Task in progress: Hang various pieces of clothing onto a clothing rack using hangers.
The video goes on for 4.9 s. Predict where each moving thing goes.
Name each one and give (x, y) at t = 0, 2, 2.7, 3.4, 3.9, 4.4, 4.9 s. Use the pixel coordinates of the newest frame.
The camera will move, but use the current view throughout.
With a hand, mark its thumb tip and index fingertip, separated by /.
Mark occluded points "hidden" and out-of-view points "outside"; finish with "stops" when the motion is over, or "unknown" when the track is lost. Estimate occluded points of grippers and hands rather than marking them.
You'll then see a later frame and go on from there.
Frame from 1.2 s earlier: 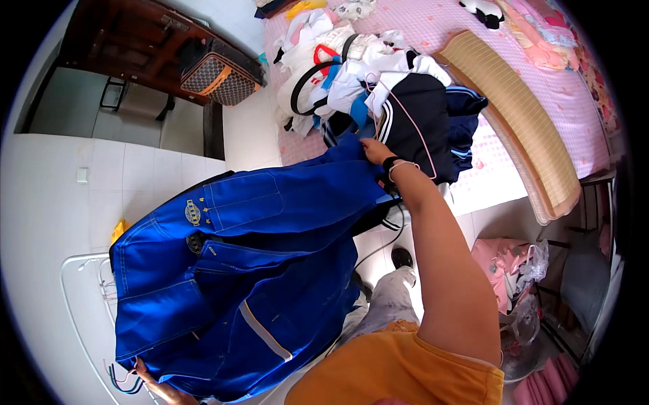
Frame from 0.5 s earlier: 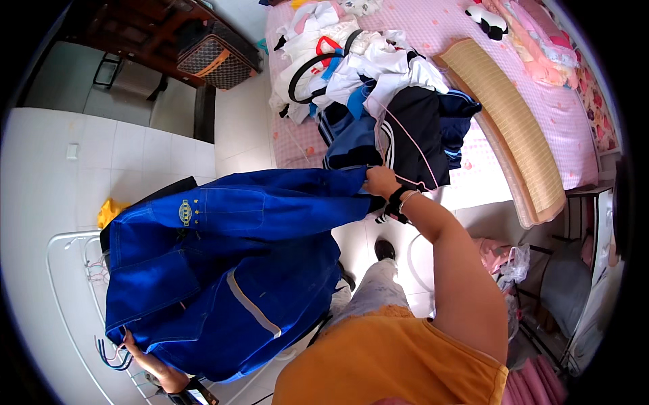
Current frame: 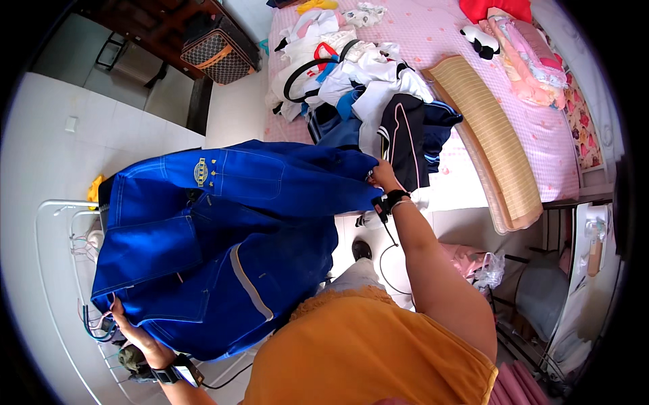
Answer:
blue work jacket: (208, 248) (157, 249) (157, 307) (150, 316) (143, 307) (146, 303) (146, 284)
dark jacket with pink collar: (105, 192) (74, 207) (158, 345) (148, 339) (142, 331) (139, 326) (142, 309)
lavender and navy sweatshirt: hidden hidden (129, 324) (164, 331) (156, 321) (151, 312) (127, 290)
left hand: (112, 304)/(116, 292) (95, 274)/(97, 268) (136, 312)/(143, 311) (141, 319)/(141, 323) (135, 310)/(131, 314) (132, 305)/(131, 308) (132, 286)/(128, 284)
right hand: (373, 163)/(374, 156) (360, 52)/(357, 34) (178, 323)/(164, 313) (161, 326)/(151, 316) (146, 314)/(143, 310) (138, 302)/(141, 302) (164, 302)/(153, 290)

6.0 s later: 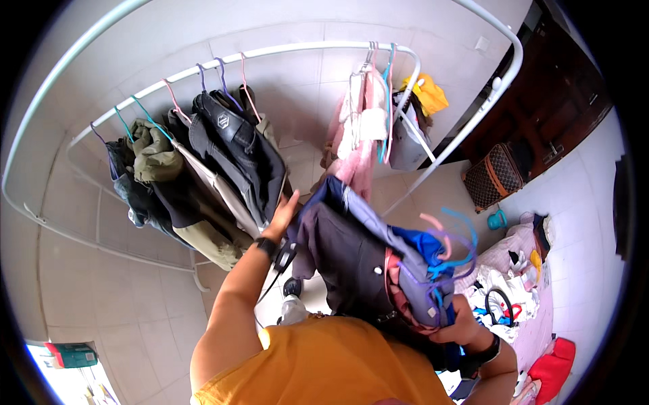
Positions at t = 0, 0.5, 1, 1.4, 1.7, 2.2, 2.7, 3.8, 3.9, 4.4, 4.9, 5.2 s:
blue work jacket: (421, 246) (335, 230) (349, 226) (308, 171) (307, 145) (308, 150) (317, 135) (325, 131) (322, 133) (325, 92) (325, 92) (317, 98)
dark jacket with pink collar: (350, 263) (303, 219) (320, 206) (293, 182) (287, 150) (283, 159) (287, 154) (296, 168) (294, 171) (299, 172) (307, 170) (302, 163)
lavender and navy sweatshirt: (390, 238) (315, 177) (354, 174) (299, 127) (289, 129) (294, 157) (301, 142) (308, 143) (305, 146) (325, 153) (335, 169) (300, 129)
black leather jacket with logo: (238, 147) (238, 157) (243, 160) (245, 161) (241, 154) (223, 131) stops
olive jacket on pink hanger: (269, 137) (260, 133) (266, 135) (264, 138) (259, 133) (259, 143) (260, 167) stops
left hand: (291, 190)/(281, 191) (282, 213)/(270, 202) (279, 221)/(275, 213) (279, 222)/(276, 211) (276, 231)/(280, 222) (285, 97)/(285, 90) (279, 93)/(283, 97) (291, 82)/(286, 83) (291, 82)/(285, 82) (299, 85)/(290, 85) (282, 99)/(273, 94) (286, 105)/(277, 96)
right hand: (428, 336)/(416, 314) (314, 214)/(313, 199) (336, 208)/(339, 197) (298, 144)/(297, 124) (290, 110)/(288, 99) (285, 121)/(281, 108) (295, 114)/(292, 107) (312, 106)/(320, 115) (312, 105)/(320, 113) (327, 124)/(327, 109) (310, 111)/(308, 94) (324, 95)/(328, 80)

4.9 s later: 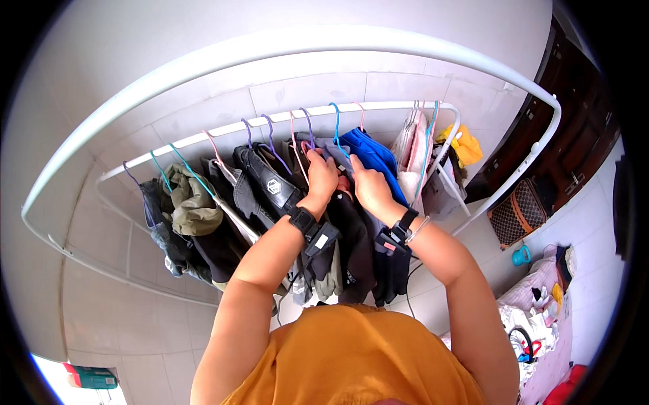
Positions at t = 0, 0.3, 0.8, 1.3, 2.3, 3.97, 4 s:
blue work jacket: (377, 162) (366, 164) (367, 163) (364, 171) stops
dark jacket with pink collar: (352, 233) (349, 229) (318, 196) stops
lavender and navy sweatshirt: (382, 238) (350, 191) stops
grey denim jacket: (243, 197) (243, 197) (243, 197) (243, 197) (243, 197) (236, 246) (235, 248)
blue denim jacket: (162, 233) (162, 233) (162, 233) (174, 249) (131, 213) (154, 244) (154, 244)
beige garment: (238, 223) (238, 223) (238, 223) (238, 223) (216, 258) (264, 252) (264, 252)
left hand: (324, 154)/(315, 148) (330, 162)/(320, 150) (266, 222)/(268, 215) (164, 225)/(157, 227) (156, 210)/(143, 208) (201, 295)/(205, 292) (203, 296)/(207, 294)
right hand: (354, 171)/(352, 152) (371, 157)/(375, 140) (372, 167)/(373, 160) (295, 225)/(286, 218) (204, 217)/(210, 215) (234, 210)/(237, 201) (231, 210)/(234, 201)

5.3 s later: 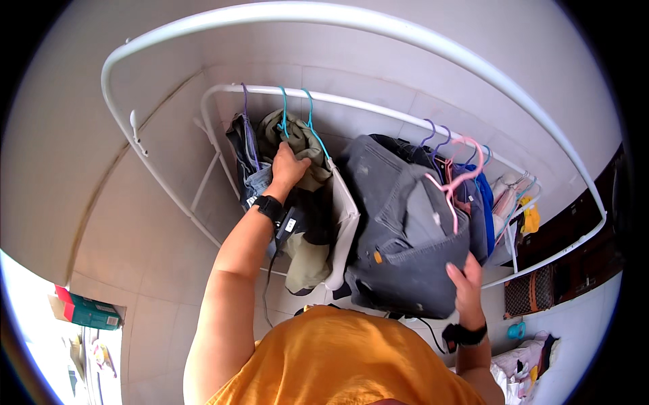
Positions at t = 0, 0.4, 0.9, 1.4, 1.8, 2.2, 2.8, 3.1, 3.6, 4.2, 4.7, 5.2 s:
dark jacket with pink collar: (458, 202) (458, 202) (458, 202) (458, 202) (458, 202) (458, 202) (458, 202) (458, 202) (458, 202) (458, 202) (447, 260) (451, 249)
grey denim jacket: (406, 228) (466, 280) (493, 321) (504, 339) (503, 362) (473, 372) (315, 260) (300, 226) (312, 220) (279, 208) (300, 194) (300, 194)
blue denim jacket: (249, 167) (249, 167) (249, 167) (263, 185) (262, 191) (262, 191) (253, 190) (240, 188) (243, 193) (252, 192) (245, 188) (245, 188)
olive and black hooded jacket: (304, 197) (348, 210) (338, 209) (338, 209) (344, 207) (352, 212) (342, 185) stops
black leather jacket with logo: (406, 152) (406, 152) (406, 152) (406, 152) (406, 152) (406, 152) (406, 152) (406, 152) (406, 152) (406, 152) (406, 152) (446, 208)
left hand: (311, 156)/(292, 144) (363, 163)/(349, 153) (302, 186)/(288, 183) (294, 225)/(285, 216) (341, 269)/(341, 260) (351, 264)/(347, 253) (251, 241)/(249, 232) (236, 239)/(233, 230) (237, 244)/(242, 238) (268, 258)/(278, 242) (343, 270)/(353, 260) (431, 241)/(451, 231)
right hand: (450, 265)/(449, 243) (538, 331)/(549, 309) (571, 355)/(575, 344) unknown

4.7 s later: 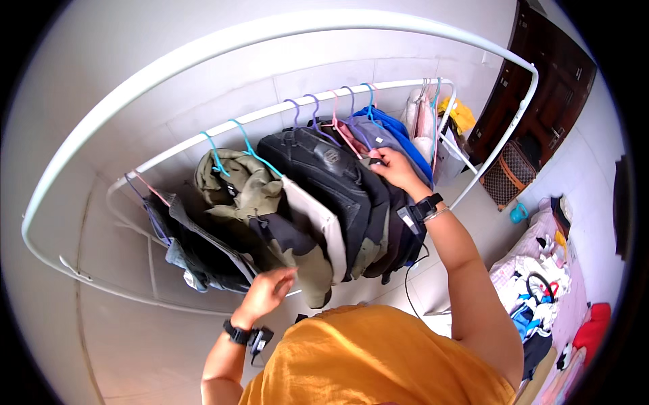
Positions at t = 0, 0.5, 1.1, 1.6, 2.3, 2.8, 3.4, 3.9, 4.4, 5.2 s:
dark jacket with pink collar: (393, 208) (388, 196) (425, 233) (451, 315) (320, 308) (229, 250) (225, 230) stops
lavender and navy sweatshirt: (390, 147) (390, 147) (390, 147) (390, 147) (390, 147) (390, 147) (390, 147) (395, 179) (422, 205) (443, 338)
grey denim jacket: (208, 238) (208, 238) (208, 238) (208, 238) (198, 247) (185, 248) (208, 239) stops
left hand: (293, 280)/(296, 266) (360, 203)/(374, 183) (363, 207)/(378, 185) (291, 234)/(272, 215) (226, 270)/(218, 266) (215, 283)/(208, 279) (236, 270)/(229, 252) (248, 269)/(232, 251) (261, 259)/(238, 237) (255, 277)/(246, 256)
right hand: (375, 165)/(375, 153) (378, 167)/(366, 151) (480, 246)/(486, 244) (517, 314)/(521, 317) (412, 345)/(404, 335) (230, 213)/(224, 204) (228, 221)/(219, 208) (384, 152)/(390, 143) (455, 197)/(455, 187) (544, 311)/(551, 303)

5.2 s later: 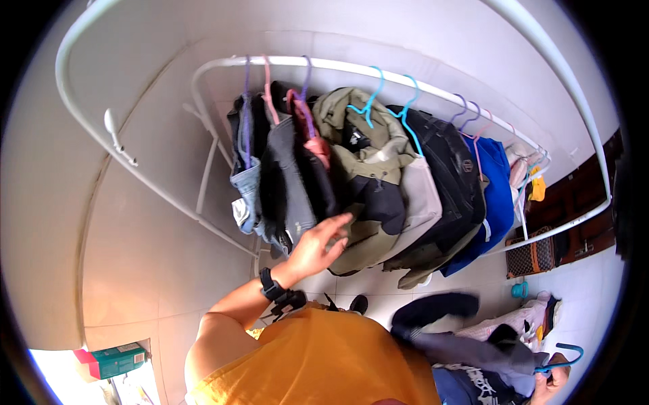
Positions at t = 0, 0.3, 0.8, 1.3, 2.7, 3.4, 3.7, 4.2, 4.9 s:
blue work jacket: (492, 197) (492, 197) (492, 197) (492, 197) (492, 197) (492, 197) (492, 197) (492, 197) (474, 199)
lavender and navy sweatshirt: (472, 359) (413, 324) (230, 220) (248, 188) (253, 175) (262, 177) stops
blue denim jacket: (246, 182) (263, 178) hidden hidden (292, 181) stops
olive and black hooded jacket: (365, 177) (365, 177) (365, 177) (365, 177) (365, 177) (376, 180) (369, 182) (394, 178) (394, 178)
beige garment: (418, 202) (418, 202) (418, 202) (418, 202) (418, 202) (412, 219) (425, 230) (432, 234) (431, 236)
black leather jacket with logo: (451, 177) (451, 177) (451, 177) (451, 177) (451, 177) (451, 177) (456, 178) (423, 176) (443, 178)
olive jacket on pink hanger: (461, 238) (461, 238) (461, 238) (461, 238) (461, 238) (461, 238) (461, 238) (444, 222) (461, 218)
left hand: (339, 239)/(343, 214) (266, 207)/(263, 184) (223, 222)/(232, 205) (261, 222)/(275, 217) (291, 228)/(280, 208) (383, 218)/(391, 191) (375, 206)/(382, 190) (416, 197)/(425, 190) (434, 185)/(451, 170)
right hand: (542, 368)/(547, 364) (502, 331)/(515, 323) (295, 162)/(290, 164) (245, 118)/(254, 124) (310, 258)/(305, 248) (410, 193)/(408, 190) (439, 196)/(443, 187) (443, 189)/(444, 178) (482, 182)/(483, 175)

